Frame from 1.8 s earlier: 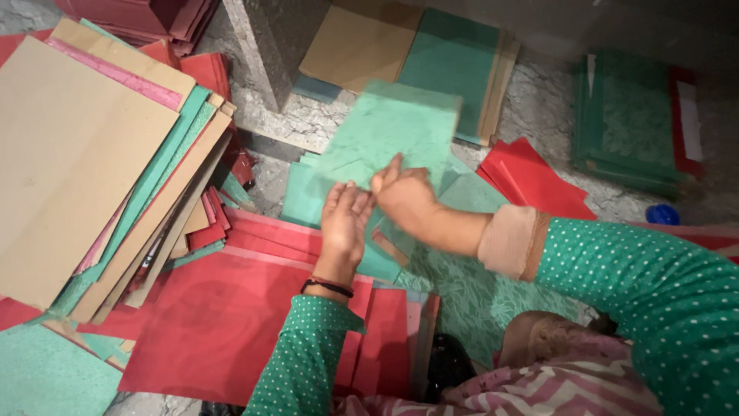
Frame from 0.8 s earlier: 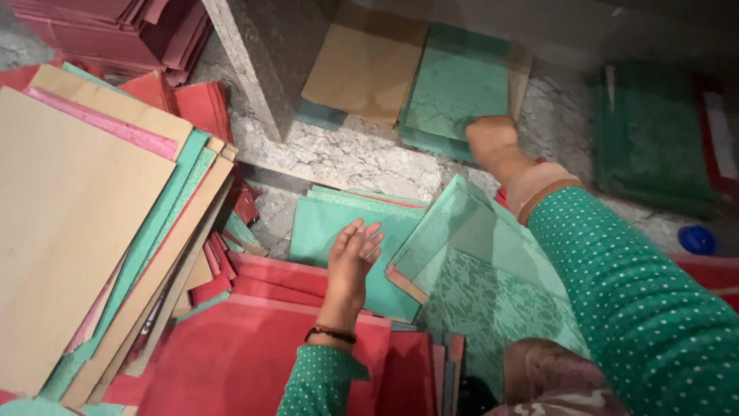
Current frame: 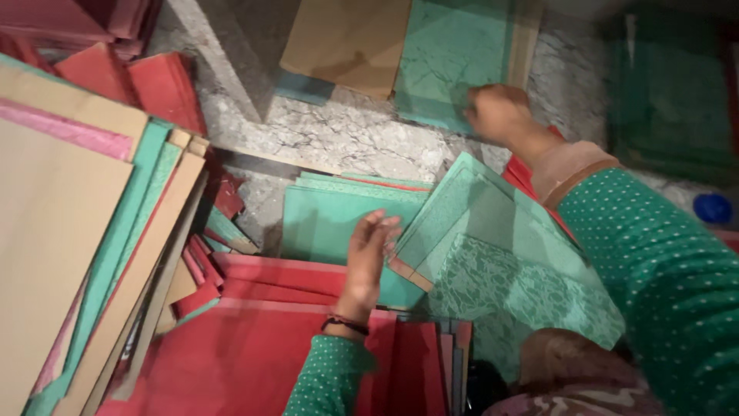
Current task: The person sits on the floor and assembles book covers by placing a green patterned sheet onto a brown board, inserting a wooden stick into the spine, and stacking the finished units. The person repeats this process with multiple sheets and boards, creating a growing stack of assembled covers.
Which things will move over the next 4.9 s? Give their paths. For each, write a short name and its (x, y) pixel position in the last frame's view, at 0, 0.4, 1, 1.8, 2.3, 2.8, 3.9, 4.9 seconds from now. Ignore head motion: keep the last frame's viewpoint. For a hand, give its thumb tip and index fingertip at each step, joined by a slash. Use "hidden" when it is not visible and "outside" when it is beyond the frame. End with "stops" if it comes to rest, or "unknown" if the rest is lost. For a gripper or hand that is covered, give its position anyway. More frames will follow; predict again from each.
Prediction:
plain light green book cover with tan spine: (479, 214) (494, 219) (496, 229) (538, 305) (475, 205) (320, 146) (337, 122) (341, 42)
left hand: (384, 226)/(384, 213) (441, 240)/(434, 229) (459, 253)/(451, 239) (485, 273)/(458, 230) (346, 222)/(350, 207) (272, 219)/(295, 194) (322, 180)/(319, 172) (295, 186)/(296, 175)
right hand: (467, 113)/(473, 104) (463, 169)/(465, 161) (498, 220)/(504, 201) (489, 267)/(479, 254) (377, 318)/(376, 261) (427, 237)/(427, 234) (392, 185)/(392, 190) (367, 106)/(362, 103)

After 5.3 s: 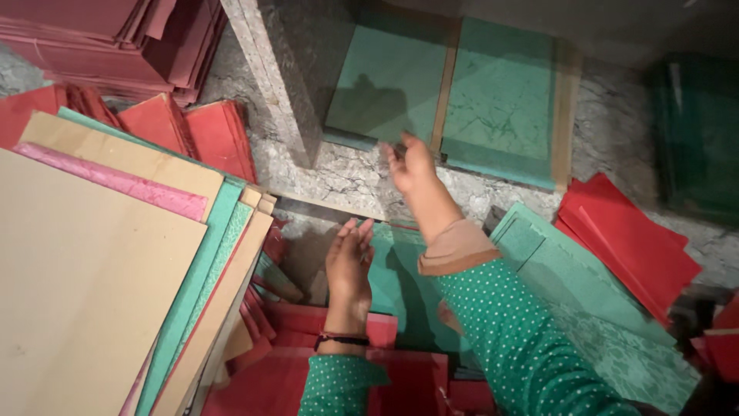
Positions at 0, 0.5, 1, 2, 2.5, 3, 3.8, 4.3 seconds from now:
plain light green book cover with tan spine: (390, 83) (407, 84) stops
plain light green book cover: (560, 268) (560, 268) (560, 268) (560, 268) (560, 268) (560, 268) (617, 327) (561, 222)
left hand: (353, 233)/(354, 220) (357, 232)/(359, 220) (368, 231)/(371, 218) (449, 254)/(453, 245) (519, 312)/(508, 289) (501, 299)/(480, 270) (540, 299)/(524, 306) (410, 245)/(425, 249)
right hand: (404, 133)/(397, 130) (429, 139)/(426, 138) (483, 152)/(480, 156) (502, 185)/(495, 182) (595, 233)/(585, 233) (613, 243)/(593, 241) (591, 256)/(595, 273) (477, 285)/(506, 230)

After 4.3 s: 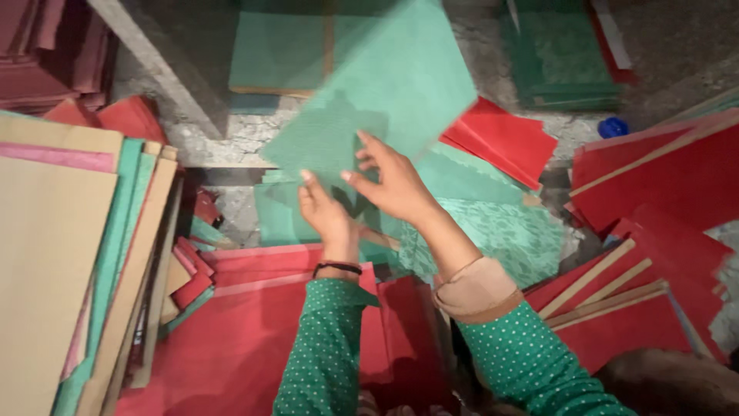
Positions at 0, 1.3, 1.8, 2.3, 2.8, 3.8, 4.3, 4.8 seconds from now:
plain light green book cover: (375, 102) (305, 89) (371, 55) (363, 33) (359, 44) stops
left hand: (305, 174)/(323, 178) (321, 169)/(322, 164) (304, 175)/(304, 166) (302, 176)/(302, 170) (307, 176)/(307, 171) (373, 191)/(376, 187) (383, 190)/(381, 184) (393, 192)/(390, 184)
right hand: (348, 179)/(363, 133) (369, 152)/(369, 150) (414, 117)/(411, 115) (400, 82)/(400, 82) (401, 64)/(405, 75) (454, 119)/(451, 120) (414, 147)/(420, 135) (409, 164)/(416, 137)

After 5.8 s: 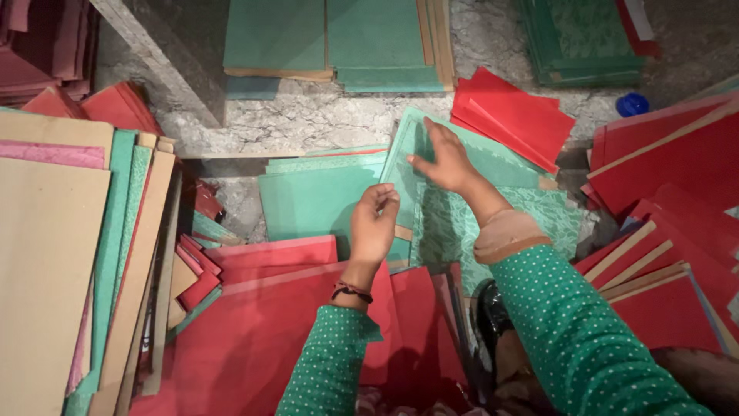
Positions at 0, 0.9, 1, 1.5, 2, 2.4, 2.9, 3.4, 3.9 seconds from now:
green book cover with tan corner patch: (473, 171) (464, 175) (463, 175) (469, 168) (467, 156) (388, 126) (297, 104) (319, 84) (391, 38)
left hand: (394, 196)/(392, 186) (385, 189)/(384, 183) (385, 189)/(384, 183) (380, 190)/(374, 181) (388, 197)/(381, 204) (322, 168)/(325, 161) (279, 159)/(278, 154) (310, 151)/(303, 142) (373, 203)/(341, 157)
right hand: (410, 159)/(428, 117) (408, 147)/(418, 112) (407, 145)/(418, 109) (398, 141)/(414, 142) (335, 138)/(365, 154) (335, 139)/(341, 105) (392, 137)/(379, 149) (360, 137)/(356, 134) (442, 78)/(443, 77)

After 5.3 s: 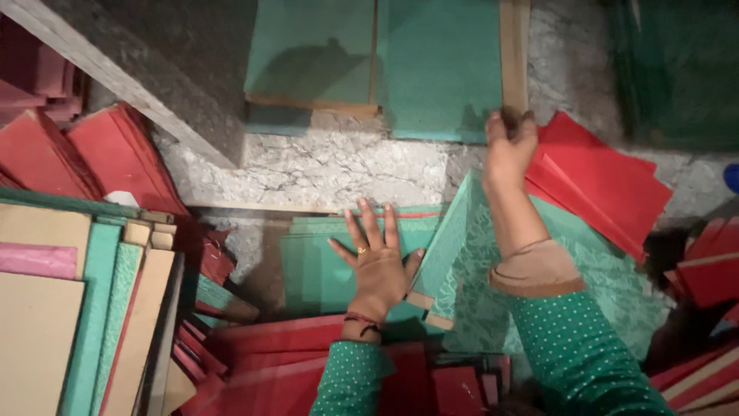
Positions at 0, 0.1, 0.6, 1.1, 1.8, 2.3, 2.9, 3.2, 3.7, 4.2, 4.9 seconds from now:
green leaf-patterned book cover: (508, 260) (508, 260) (508, 260) (559, 316) (601, 274) (415, 197) (375, 183) (403, 173) (448, 128) (444, 65) (441, 45)
left hand: (423, 253)/(386, 206) (422, 253)/(387, 205) (433, 266)/(422, 227) (450, 282)/(449, 244) (439, 260)/(439, 250) (345, 238)/(352, 228) (341, 232)/(340, 226) (368, 228)/(361, 217) (375, 230)/(368, 212) (361, 232)/(356, 214) (361, 240)/(357, 223)
right hand: (494, 116)/(508, 109) (507, 123)/(519, 116) (500, 183)/(506, 191) (482, 191)/(492, 205) (396, 240)/(436, 245) (442, 200)/(460, 179) (452, 203)/(432, 201) (429, 231)/(416, 226) (486, 167)/(475, 163) (504, 98)/(485, 92) (476, 100)/(474, 90)

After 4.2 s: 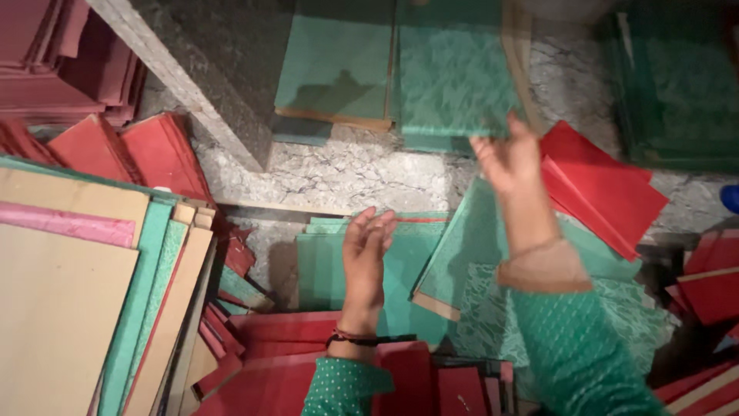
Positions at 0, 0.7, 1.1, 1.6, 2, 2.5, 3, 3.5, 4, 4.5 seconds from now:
left hand: (378, 226)/(374, 211) (378, 234)/(374, 219) (375, 233)/(372, 216) (376, 233)/(373, 217) (375, 232)/(372, 217) (379, 234)/(376, 218) (382, 230)/(380, 217) (370, 233)/(369, 222) (365, 236)/(364, 227) (399, 238)/(396, 228)
right hand: (512, 112)/(494, 107) (487, 116)/(485, 108) (490, 125)/(488, 120) (481, 114)/(474, 114) (512, 100)/(485, 111) (478, 117)/(458, 123) (471, 118)/(457, 119) (404, 165)/(370, 123) (418, 157)/(387, 119) (441, 166)/(413, 132)

